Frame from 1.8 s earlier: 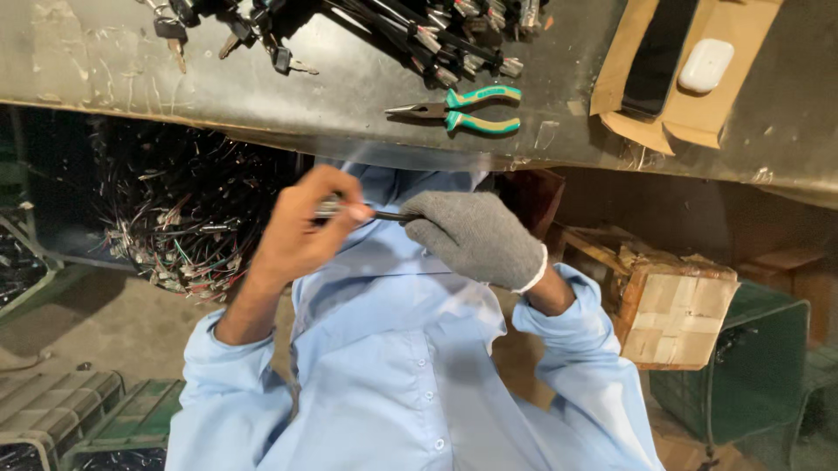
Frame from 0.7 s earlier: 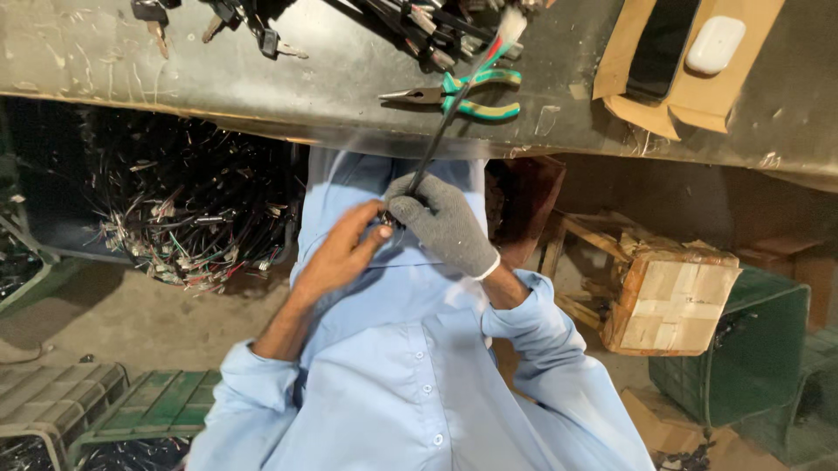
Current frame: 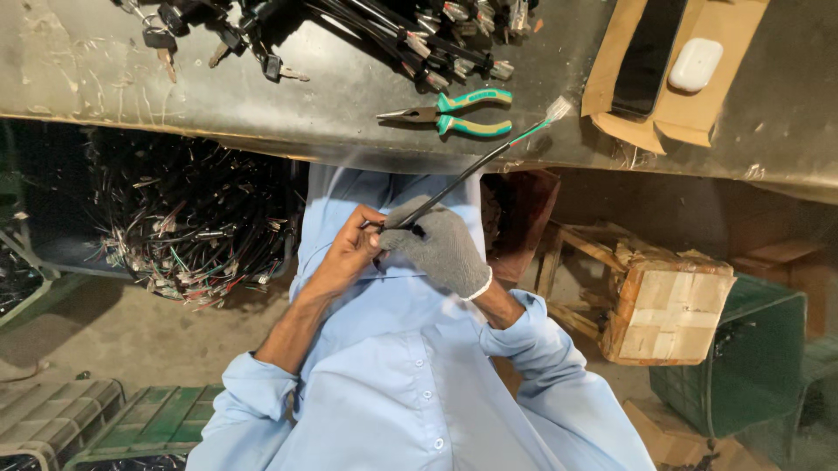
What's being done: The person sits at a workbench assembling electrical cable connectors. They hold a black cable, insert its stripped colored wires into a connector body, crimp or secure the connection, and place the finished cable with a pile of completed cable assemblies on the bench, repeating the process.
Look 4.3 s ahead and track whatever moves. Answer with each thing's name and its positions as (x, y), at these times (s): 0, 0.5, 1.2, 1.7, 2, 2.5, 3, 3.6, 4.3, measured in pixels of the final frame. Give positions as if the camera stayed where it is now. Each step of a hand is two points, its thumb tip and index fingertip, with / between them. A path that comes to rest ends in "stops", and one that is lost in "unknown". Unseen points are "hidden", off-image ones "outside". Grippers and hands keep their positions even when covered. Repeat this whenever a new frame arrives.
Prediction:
green and yellow needle-nose pliers: (445, 115) (445, 115) (465, 206) (403, 209) (415, 210) (414, 222) (409, 218) (418, 213) (411, 210)
black ignition switch cable: (452, 186) (446, 184) (442, 150) (445, 162) (446, 170) (430, 146) (439, 154) (468, 156) (444, 154)
left hand: (386, 230)/(393, 219) (390, 232)/(392, 216) (395, 220)/(369, 178) (386, 224)/(374, 204) (385, 225)/(382, 208) (389, 214)/(366, 188) (375, 201)/(368, 181) (383, 217)/(381, 203) (390, 214)/(372, 184)
right hand: (387, 240)/(393, 225) (393, 230)/(399, 217) (437, 189)/(450, 178) (399, 215)/(392, 190) (402, 217)/(405, 206) (398, 234)/(414, 218) (393, 228)/(406, 209) (397, 222)/(401, 201) (397, 222)/(401, 200)

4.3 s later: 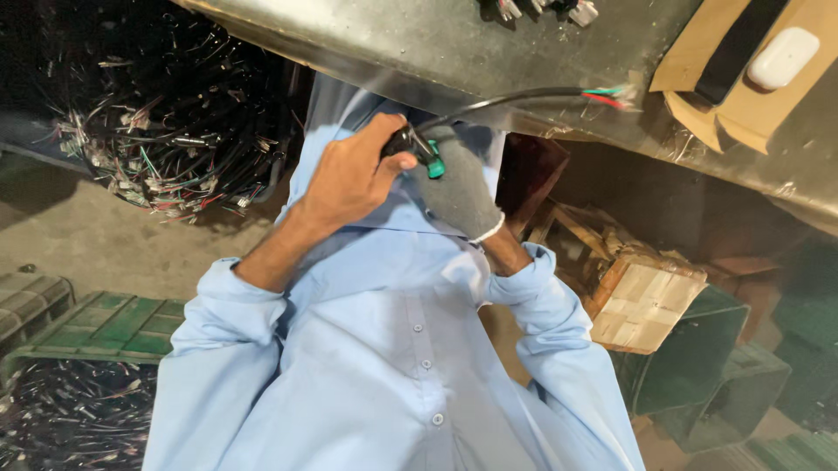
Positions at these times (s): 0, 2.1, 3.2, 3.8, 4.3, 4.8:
green and yellow needle-nose pliers: (431, 158) (506, 35) stops
black ignition switch cable: hidden hidden (416, 168) (431, 168) (489, 112) (487, 197)
left hand: (415, 159)/(401, 121) outside (403, 180)/(395, 136) (342, 109)/(330, 95) (397, 144)/(374, 45) (420, 160)/(423, 141)
right hand: (414, 170)/(423, 146) (493, 78)/(531, 35) (435, 190)/(432, 164) (432, 187)/(441, 160) (463, 134)/(456, 143) (449, 168)/(453, 158)

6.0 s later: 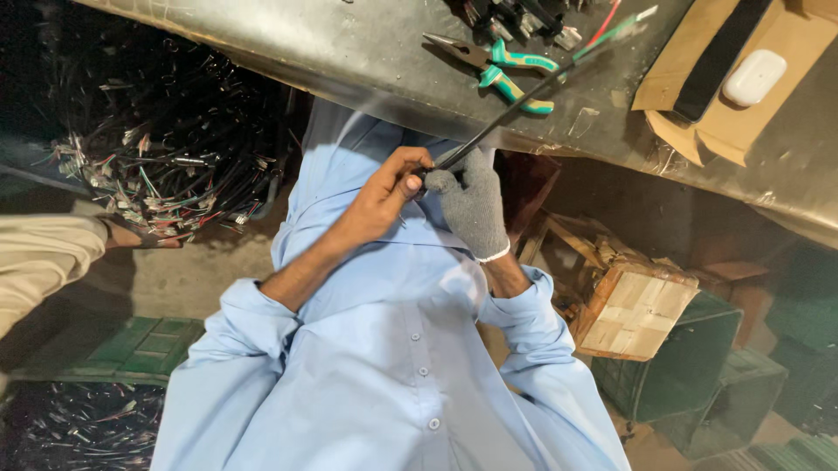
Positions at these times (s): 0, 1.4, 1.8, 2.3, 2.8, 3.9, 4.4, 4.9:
green and yellow needle-nose pliers: (492, 67) (432, 170) (430, 179) (422, 174) (432, 180) (431, 171) (498, 74) (499, 74)
black ignition switch cable: (498, 123) (472, 108) (489, 102) (478, 115) (479, 108) (468, 96) hidden hidden
left hand: (425, 177)/(433, 165) (400, 169)/(398, 148) (405, 167)/(394, 133) (401, 170)/(394, 131) (412, 173)/(400, 134) (400, 161)/(382, 132) (120, 145)/(163, 138) unknown
right hand: (430, 176)/(440, 164) (412, 178)/(423, 159) (414, 189)/(430, 175) (406, 174)/(419, 162) (413, 194)/(429, 181) (409, 184)/(426, 156) (464, 90)/(502, 39) (461, 89)/(503, 40)

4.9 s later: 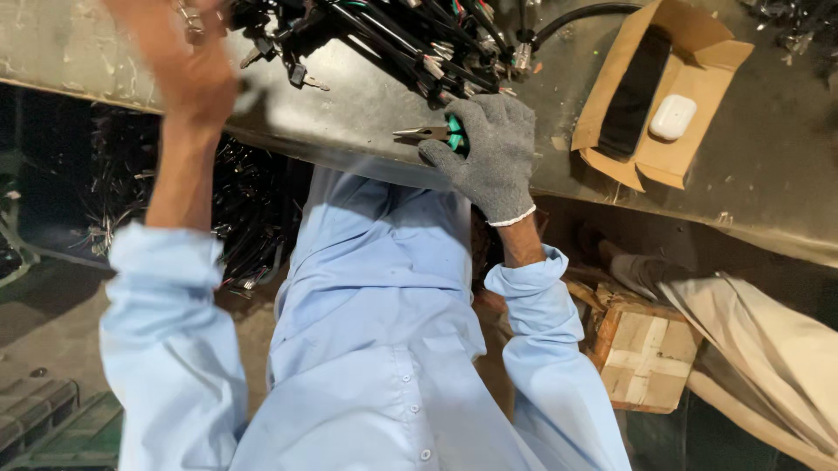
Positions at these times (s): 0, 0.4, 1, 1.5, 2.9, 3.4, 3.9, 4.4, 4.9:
black ignition switch cable: hidden hidden (337, 59) (351, 40) (433, 188) (409, 193) (411, 218) (416, 170) (461, 196)
right hand: (424, 149)/(449, 109) (428, 151)/(451, 113) (743, 285)/(737, 279) (554, 275)/(530, 262) (458, 207)/(444, 198) (436, 208)/(428, 194) (414, 224)/(415, 218) (416, 215)/(414, 199) (411, 218)/(411, 201)

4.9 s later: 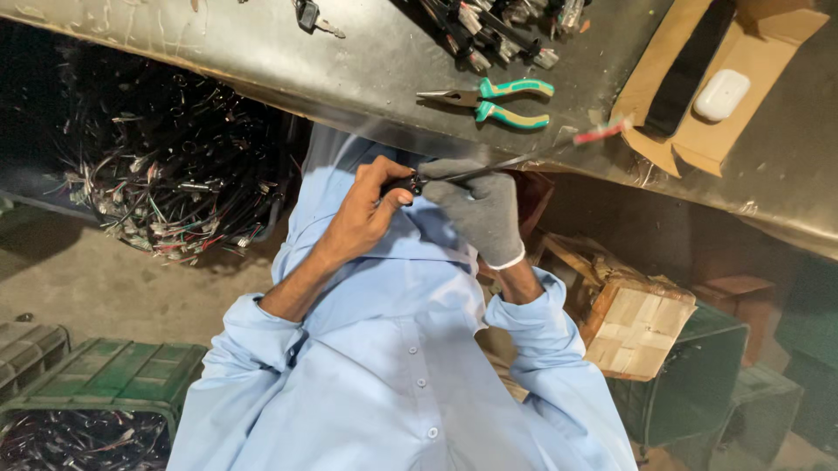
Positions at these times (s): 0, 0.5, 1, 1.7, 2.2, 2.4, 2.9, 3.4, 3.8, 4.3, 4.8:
green and yellow needle-nose pliers: (484, 101) (484, 101) (484, 101) (425, 195) (430, 192) (428, 200) (423, 196) (422, 192) (421, 186) (435, 190) (453, 185)
black ignition switch cable: (484, 169) (484, 173) (485, 161) (474, 159) (482, 164) (462, 127) (467, 124) (468, 132) (471, 142) (473, 142) (308, 163)
left hand: (412, 195)/(408, 175) (415, 197)/(419, 176) (415, 199)/(421, 178) (407, 198)/(397, 171) (403, 197)/(400, 175) (401, 189)/(385, 164) (400, 182)/(385, 157) (400, 177)/(389, 144) (401, 185)/(393, 152) (414, 193)/(402, 160) (331, 165)/(318, 142)
right hand: (429, 190)/(430, 171) (420, 193)/(431, 180) (426, 187)/(432, 177) (405, 199)/(412, 180) (412, 198)/(415, 182) (414, 209)/(425, 194) (407, 206)/(422, 196) (404, 202)/(423, 184) (405, 191)/(422, 183) (420, 201)/(432, 181) (435, 196)/(440, 166)

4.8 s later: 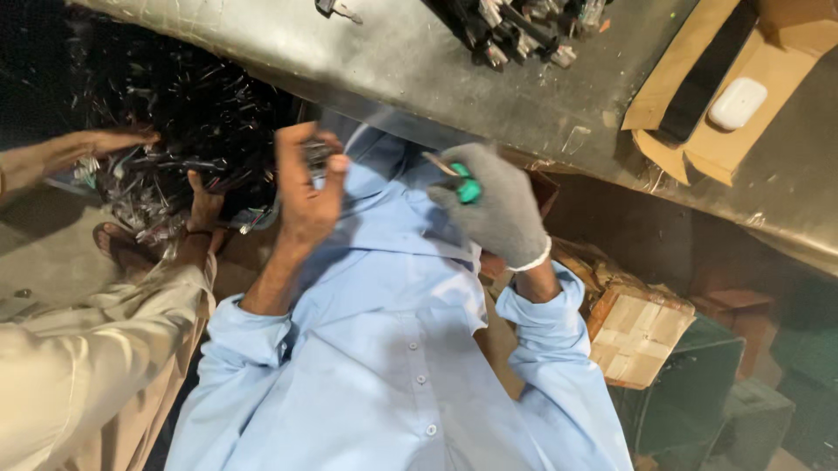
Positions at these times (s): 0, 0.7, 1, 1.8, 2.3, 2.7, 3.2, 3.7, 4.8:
green and yellow needle-nose pliers: (462, 182) (507, 99) (509, 99) (503, 91) (509, 98) stops
black ignition switch cable: (317, 152) (261, 153) hidden hidden hidden hidden hidden hidden hidden
black ignition switch cable: hidden hidden hidden hidden (496, 123) (489, 130) (442, 187) (484, 138) (493, 146)
left hand: (340, 155)/(328, 131) (310, 161)/(312, 158) (224, 131)/(222, 137) outside (401, 157)/(405, 126) (407, 205)/(419, 152) (382, 139)/(361, 132) (397, 189)/(394, 137) (422, 196)/(423, 178)
right hand: (444, 192)/(451, 162) (498, 97)/(511, 71) (495, 99)/(511, 72) (476, 98)/(520, 67) (538, 97)/(475, 107) (488, 163)/(467, 158) (451, 200)/(451, 187) (456, 162)/(445, 162) (436, 189)/(441, 177)

